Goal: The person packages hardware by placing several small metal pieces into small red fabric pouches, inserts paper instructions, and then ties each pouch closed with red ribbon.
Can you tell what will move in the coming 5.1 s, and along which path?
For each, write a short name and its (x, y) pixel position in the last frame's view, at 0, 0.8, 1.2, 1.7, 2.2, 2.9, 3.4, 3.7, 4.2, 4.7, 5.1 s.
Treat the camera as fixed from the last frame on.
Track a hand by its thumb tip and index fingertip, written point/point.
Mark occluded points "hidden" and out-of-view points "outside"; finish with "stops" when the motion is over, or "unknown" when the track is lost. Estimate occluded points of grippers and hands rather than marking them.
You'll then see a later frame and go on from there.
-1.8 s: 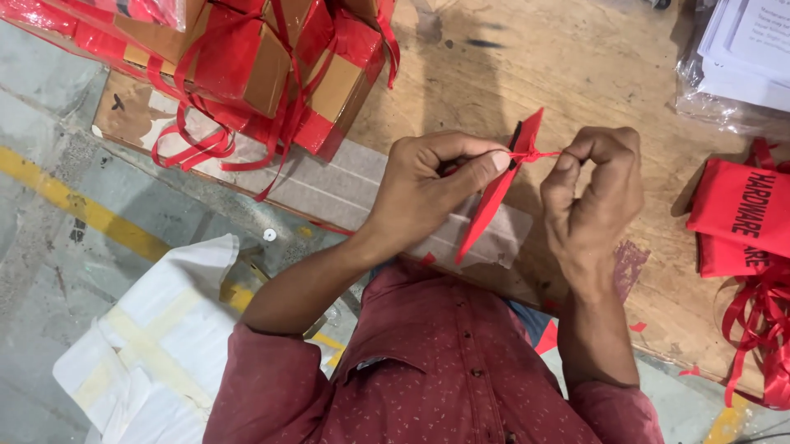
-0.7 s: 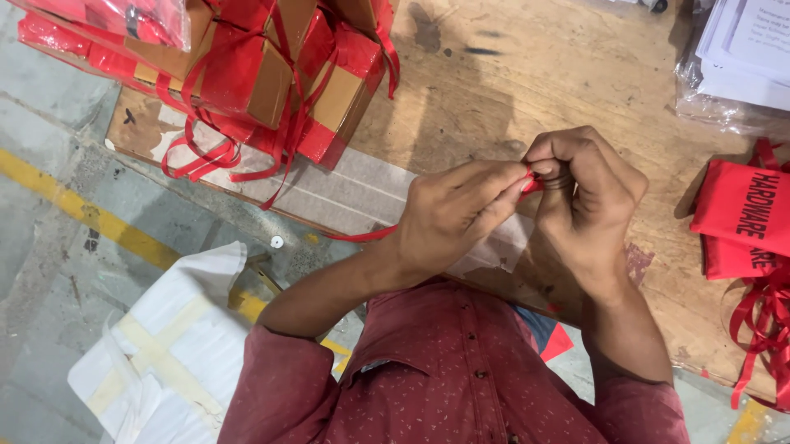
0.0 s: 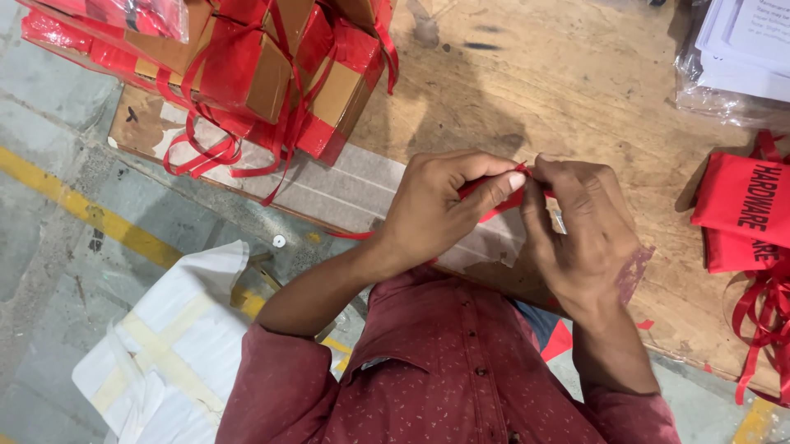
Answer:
red HARDWARE zipper pouch: (500, 197) (475, 172) (529, 187) (548, 178) (550, 172) (546, 49) (561, 93) hidden hidden hidden hidden
long red ribbon: (520, 170) (518, 192) (526, 186) (539, 192) (539, 185) (476, 184) (514, 211) (459, 236) (467, 273) (483, 291) (493, 290)
flat metal cutter blade: (557, 218) (557, 218) (557, 218) (557, 218) (557, 218) (557, 218) (590, 200) (520, 229) (491, 260) (461, 287) hidden
left hand: (514, 184)/(518, 170) (499, 202)/(514, 173) (513, 182)/(530, 182) (524, 199)/(535, 188) (514, 189)/(525, 183) (459, 211)/(462, 209) (506, 226)/(513, 225) (449, 256)/(450, 244) (457, 296)/(467, 287) (467, 298)/(470, 255) (495, 311)/(501, 292)
right hand: (530, 182)/(545, 157) (530, 188)/(534, 173) (531, 188)/(541, 177) (540, 194)/(556, 186) (579, 175)/(599, 176) (567, 84)/(553, 65) (539, 279)/(580, 240) (491, 302)/(516, 259) (515, 285)/(509, 270) (495, 311)/(491, 298) (512, 315)/(511, 308)

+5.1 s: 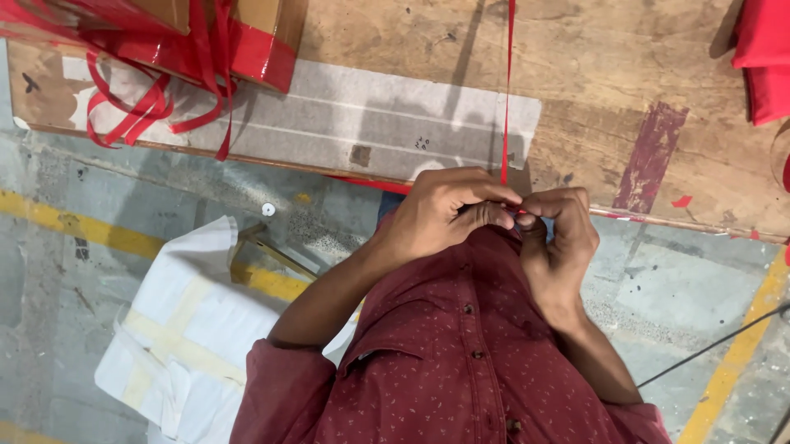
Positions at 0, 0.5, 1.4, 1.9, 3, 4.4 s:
long red ribbon: (509, 197) (517, 189) (500, 143) (531, 145) (478, 179) (421, 141)
flat metal cutter blade: hidden hidden (568, 134) (554, 159) (598, 67) (553, 91)
left hand: (512, 220)/(517, 198) (515, 193)/(508, 186) (504, 149)/(502, 140) (519, 165)/(520, 121) (484, 203)/(488, 123) (420, 160)/(410, 129)
right hand: (535, 221)/(532, 214) (524, 192)/(533, 195) (589, 158)/(597, 163) (572, 172)/(583, 177) (630, 92)/(631, 95) unknown

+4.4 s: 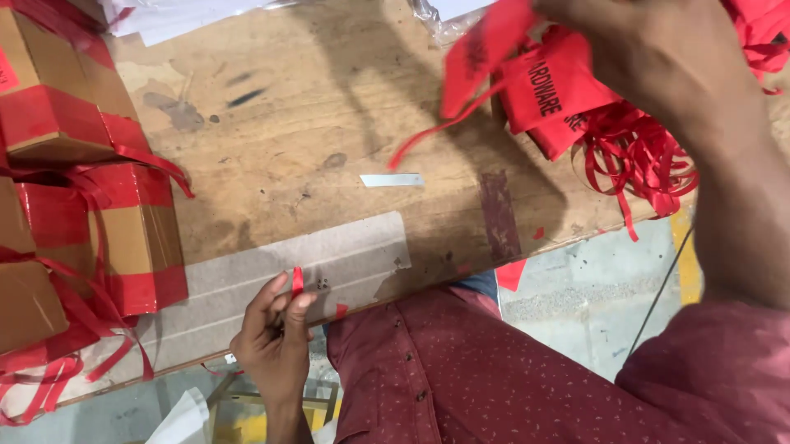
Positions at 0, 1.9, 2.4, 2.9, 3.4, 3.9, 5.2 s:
long red ribbon: (298, 281) (250, 360) (255, 361) (251, 364) (250, 372) (249, 364) (338, 262)
red HARDWARE zipper pouch: hidden hidden hidden (254, 127) (261, 122) (211, 158) (257, 198)
red HARDWARE zipper pouch: hidden hidden hidden (176, 115) (322, 95) stops
left hand: (304, 297)/(283, 277) (308, 269)/(301, 259) (310, 266)/(305, 255) (316, 266)/(306, 254) (313, 272)/(302, 260) (308, 267)/(302, 255) (337, 278)/(314, 258)

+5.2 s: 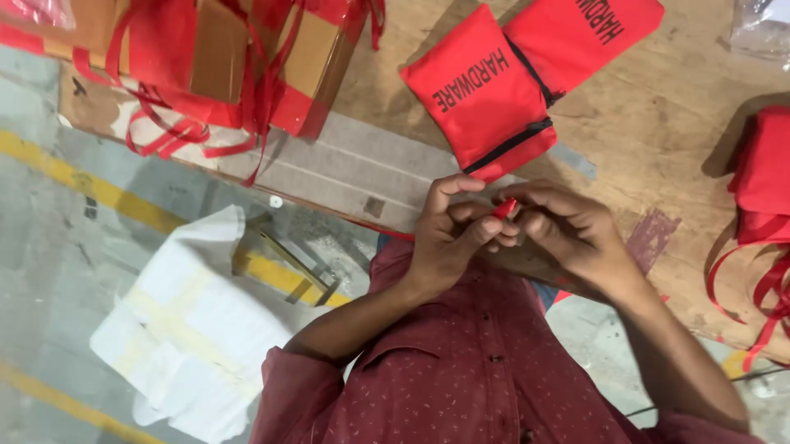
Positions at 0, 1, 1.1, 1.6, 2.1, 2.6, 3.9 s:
long red ribbon: (504, 210) (482, 244) (484, 244) (488, 253) (488, 254) (490, 256) (499, 256)
red HARDWARE zipper pouch: (479, 95) (486, 110) (491, 118) (501, 139) (501, 140) (502, 140) (514, 137)
left hand: (488, 222)/(475, 188) (466, 195)/(478, 184) (471, 208)/(484, 198) (474, 221)/(475, 196) (480, 218)/(481, 195) (489, 219)/(478, 194) (506, 213)/(480, 190)
right hand: (519, 223)/(504, 198) (538, 204)/(523, 206) (539, 199)/(524, 202) (528, 201)/(526, 210) (530, 201)/(524, 206) (531, 204)/(529, 213) (542, 199)/(541, 217)

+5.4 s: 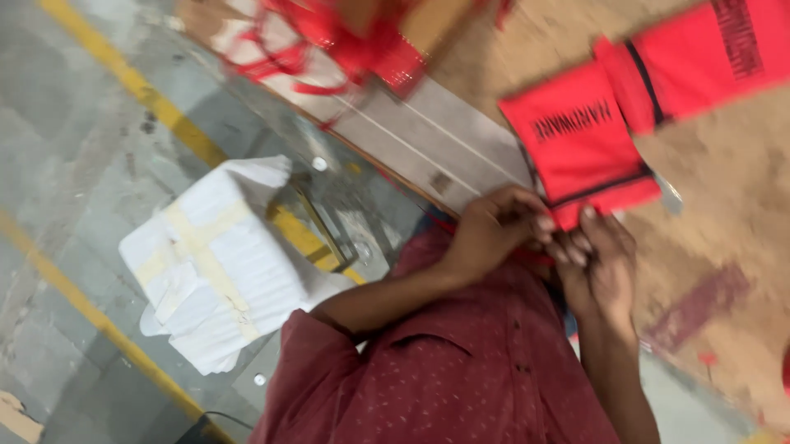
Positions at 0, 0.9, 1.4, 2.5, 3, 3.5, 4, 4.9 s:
long red ribbon: (528, 258) (522, 255) (521, 255) (521, 259) (525, 253) (535, 248) (543, 247) (546, 249)
left hand: (545, 220)/(544, 212) (527, 215)/(528, 206) (527, 214)/(529, 213) (525, 215)/(531, 225) (539, 225)/(526, 199) (547, 208)/(549, 205) (550, 215)/(557, 206) (549, 216)/(554, 209)
right hand: (592, 210)/(591, 227) (582, 209)/(581, 231) (579, 210)/(573, 220) (580, 214)/(571, 221) (585, 214)/(576, 221) (597, 204)/(587, 212) (604, 203)/(596, 211) (603, 203)/(595, 212)

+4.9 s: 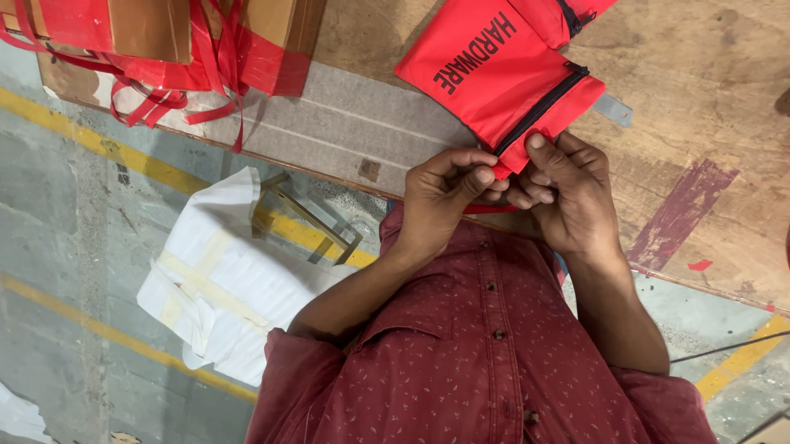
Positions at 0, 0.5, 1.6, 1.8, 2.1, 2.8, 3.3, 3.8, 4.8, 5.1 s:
long red ribbon: (490, 210) (494, 225) (484, 228) (484, 228) (484, 228) (485, 227) (487, 223) (486, 227) (490, 165) (472, 174)
red HARDWARE zipper pouch: (500, 79) (492, 78) (491, 82) (491, 83) (492, 84) (494, 83) (491, 79) (490, 81) (479, 73) (468, 72)
left hand: (485, 171)/(493, 158) (487, 169)/(492, 162) (485, 173)/(490, 163) (484, 173)/(491, 165) (485, 173)/(491, 166) (488, 176)/(491, 164) (486, 179)/(490, 160) (486, 181)/(492, 161) (480, 199)/(469, 154) (477, 203)/(490, 176)
right hand: (540, 138)/(535, 150) (548, 179)/(532, 166) (522, 193)/(544, 171) (522, 191)/(542, 169) (524, 190)/(543, 168) (515, 186)/(541, 167) (509, 186)/(539, 161) (507, 181)/(540, 147) (480, 172)/(478, 163) (466, 182)/(466, 166)

